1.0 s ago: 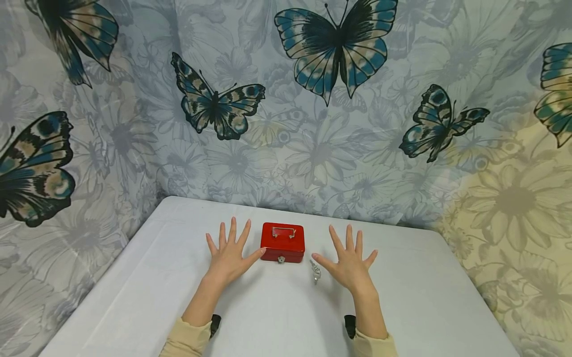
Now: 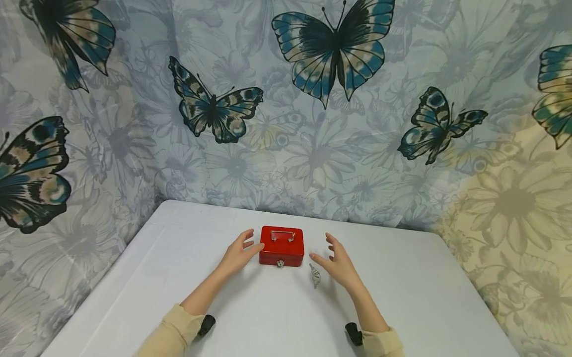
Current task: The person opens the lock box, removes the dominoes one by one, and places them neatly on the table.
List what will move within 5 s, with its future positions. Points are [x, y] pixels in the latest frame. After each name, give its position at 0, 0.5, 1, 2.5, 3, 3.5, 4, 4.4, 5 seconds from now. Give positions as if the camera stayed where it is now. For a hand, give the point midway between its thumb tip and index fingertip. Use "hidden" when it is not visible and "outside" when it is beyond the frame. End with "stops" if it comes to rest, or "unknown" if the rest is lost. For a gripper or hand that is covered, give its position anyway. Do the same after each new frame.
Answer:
left hand: [264, 237] [269, 242] [272, 245] [273, 238] [273, 233] stops
right hand: [327, 246] [312, 250] [305, 250] [307, 245] [306, 240] [308, 239] [308, 238] [308, 237] [318, 244]

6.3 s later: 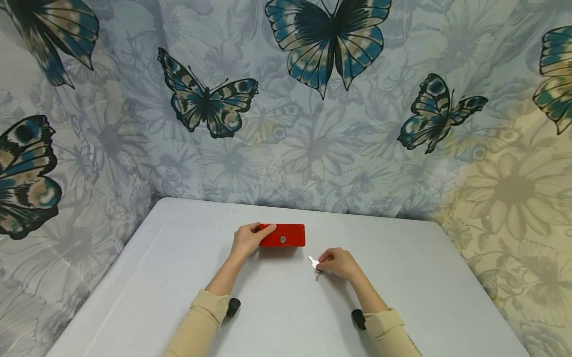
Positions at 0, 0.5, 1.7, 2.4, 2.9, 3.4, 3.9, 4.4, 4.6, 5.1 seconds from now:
small silver keys on a ring: [316, 267] [315, 266] [293, 246] [288, 243] [283, 242] stops
right hand: [328, 267] [326, 264] [303, 244] [300, 242] [294, 239] [291, 238] stops

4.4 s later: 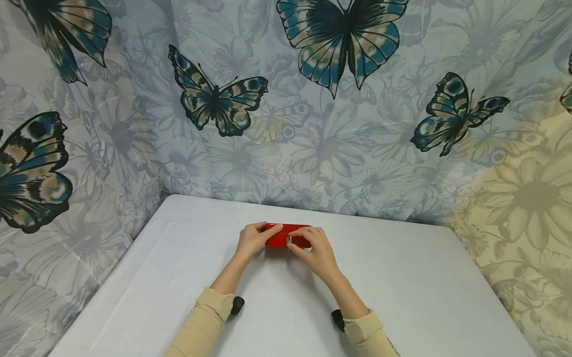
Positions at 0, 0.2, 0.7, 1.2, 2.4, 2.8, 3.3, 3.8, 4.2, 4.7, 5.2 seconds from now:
red metal lock box: [288, 235] [288, 235] [288, 236] [287, 236] [289, 245] [289, 249] [287, 253] stops
small silver keys on a ring: [290, 240] [290, 241] [288, 242] [288, 245] [289, 258] [288, 266] [285, 278] stops
left hand: [280, 225] [280, 225] [280, 225] [280, 225] [282, 236] [284, 245] [282, 252] stops
right hand: [297, 243] [297, 243] [298, 244] [311, 235] [315, 244] [314, 250] [313, 256] [313, 257] [312, 251] [307, 251] [305, 252]

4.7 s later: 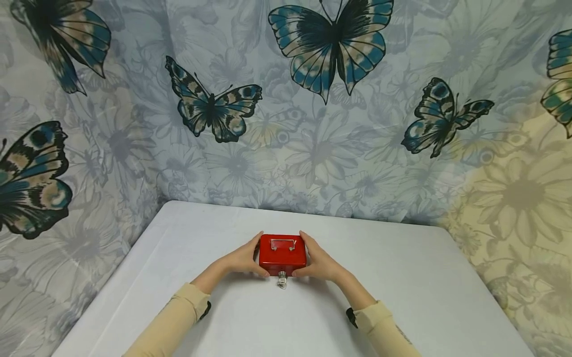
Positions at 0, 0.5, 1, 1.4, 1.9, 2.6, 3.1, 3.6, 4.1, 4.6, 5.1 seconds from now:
right hand: [303, 253] [301, 254] [300, 253] [301, 253] [301, 251] [304, 239] [305, 231] [311, 223] [311, 222] [311, 224] [312, 236]

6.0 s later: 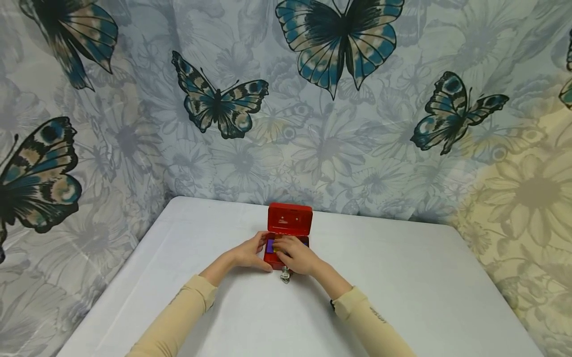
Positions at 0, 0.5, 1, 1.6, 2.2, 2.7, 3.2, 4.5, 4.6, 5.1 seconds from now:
purple domino: [270, 245] [270, 247] [269, 250] [270, 249] [270, 249] [274, 247] [278, 244] [311, 241] [313, 243] [320, 248]
right hand: [282, 251] [279, 255] [278, 252] [276, 250] [277, 250] [280, 247] [286, 244] [319, 242] [322, 243] [327, 249]

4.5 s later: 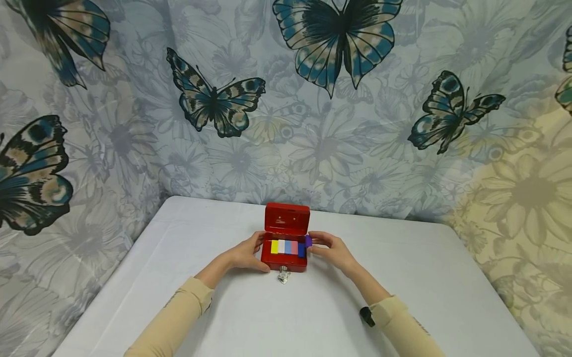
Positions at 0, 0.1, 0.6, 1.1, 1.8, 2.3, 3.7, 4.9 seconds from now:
purple domino: [308, 241] [311, 243] [317, 248] [316, 252] stops
right hand: [317, 241] [319, 243] [325, 249] [324, 252] [325, 253] [323, 253] [324, 250] [311, 240]

